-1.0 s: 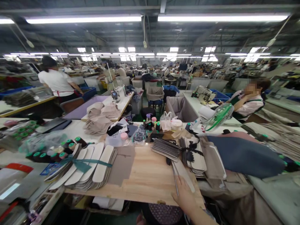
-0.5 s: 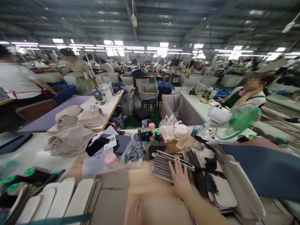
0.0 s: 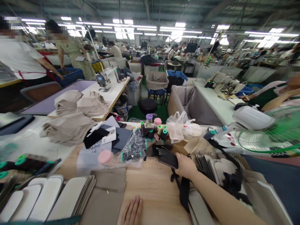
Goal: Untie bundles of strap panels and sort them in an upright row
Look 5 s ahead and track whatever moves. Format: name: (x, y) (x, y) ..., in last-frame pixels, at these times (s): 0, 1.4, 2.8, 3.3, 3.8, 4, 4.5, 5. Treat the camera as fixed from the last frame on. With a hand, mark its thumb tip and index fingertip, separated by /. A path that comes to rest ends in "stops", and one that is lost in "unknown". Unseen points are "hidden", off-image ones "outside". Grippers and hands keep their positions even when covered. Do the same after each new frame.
first stack of beige strap panels: (169, 158) outside outside (144, 222) (151, 212) (162, 199) stops
second stack of beige strap panels: (217, 176) (217, 176) (217, 176) (214, 185) (213, 185) (217, 189) (207, 181) (209, 179)
black knotted fabric loop: (183, 186) (136, 178) (137, 174) stops
black frayed fabric tie: (231, 178) (231, 178) (231, 178) (226, 189) (223, 188) (226, 189) (222, 180) (224, 181)
left hand: (140, 218)/(141, 202) (118, 194)/(123, 191) unknown
right hand: (178, 170)/(177, 157) outside outside (281, 214)/(263, 197) (263, 189)/(262, 191) (287, 185)/(274, 180) (279, 210)/(278, 213) (291, 217)/(291, 224)

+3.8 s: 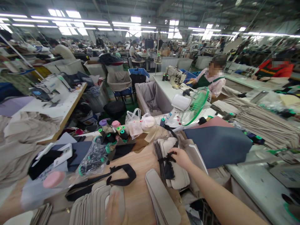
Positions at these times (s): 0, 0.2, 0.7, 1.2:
first stack of beige strap panels: (97, 207) (112, 192) stops
black frayed fabric tie: (168, 161) (170, 160) (172, 154) (174, 155)
left hand: (125, 207)/(119, 192) (166, 177)/(166, 165) (169, 163)/(171, 152) (171, 163)/(172, 152)
right hand: (169, 153)/(171, 154) (179, 145)/(176, 145) (180, 162)/(179, 164) (179, 164)/(179, 167)

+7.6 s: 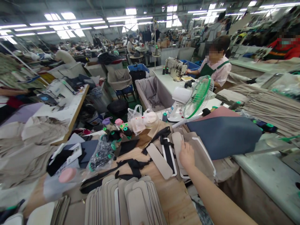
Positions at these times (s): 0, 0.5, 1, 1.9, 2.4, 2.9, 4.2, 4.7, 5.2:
second stack of beige strap panels: hidden hidden (140, 213) (139, 223) (138, 224) (138, 222) (161, 210) outside (137, 223)
few beige panels with black-and-white backs: (163, 160) (159, 154) (162, 157) (148, 193) outside outside outside outside outside
right hand: (178, 152)/(180, 146) (162, 165)/(168, 151) (164, 160)/(167, 155) unknown

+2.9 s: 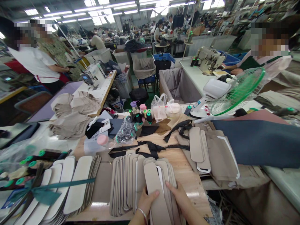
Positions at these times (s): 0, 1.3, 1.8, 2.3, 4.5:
second stack of beige strap panels: (162, 187) (184, 185) (158, 189) (162, 188) (163, 171)
few beige panels with black-and-white backs: (155, 189) (139, 193) (137, 193) (131, 194) hidden
left hand: (158, 191)/(151, 184) (142, 191)/(144, 193) (139, 194)/(143, 193) (132, 198)/(140, 199) (143, 179)/(141, 170)
right hand: (169, 183)/(168, 179) (187, 176)/(184, 173) (158, 185)/(157, 175) (162, 178)/(166, 171) (160, 168)/(175, 156)

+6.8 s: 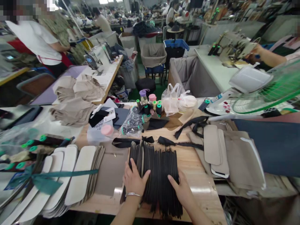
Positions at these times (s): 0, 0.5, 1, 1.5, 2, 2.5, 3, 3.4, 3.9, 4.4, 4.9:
first stack of beige strap panels: (135, 170) (129, 170) (128, 166) stops
second stack of beige strap panels: (163, 180) (165, 173) (175, 168) (175, 167) (173, 166) (169, 168) (168, 167) stops
left hand: (147, 170)/(132, 160) (145, 164)/(137, 155) (176, 165)/(180, 155) (174, 165)/(178, 157) (172, 166)/(176, 157) unknown
right hand: (172, 175)/(175, 167) (173, 169)/(179, 158) (183, 166)/(183, 159) (183, 166)/(183, 159) (181, 168)/(183, 163) (178, 168)/(179, 164) (175, 170)/(176, 166) (175, 169)/(175, 166) (176, 169)/(176, 163) (174, 170)/(174, 167) (174, 171)/(173, 168)

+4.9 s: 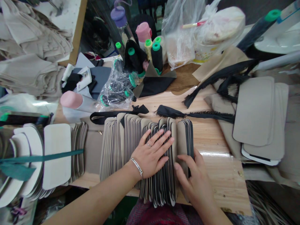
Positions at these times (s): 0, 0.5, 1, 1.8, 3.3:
right hand: (178, 165)/(178, 158) (174, 166)/(177, 158) (173, 167)/(176, 159) (171, 168)/(175, 159) (176, 172)/(170, 165)

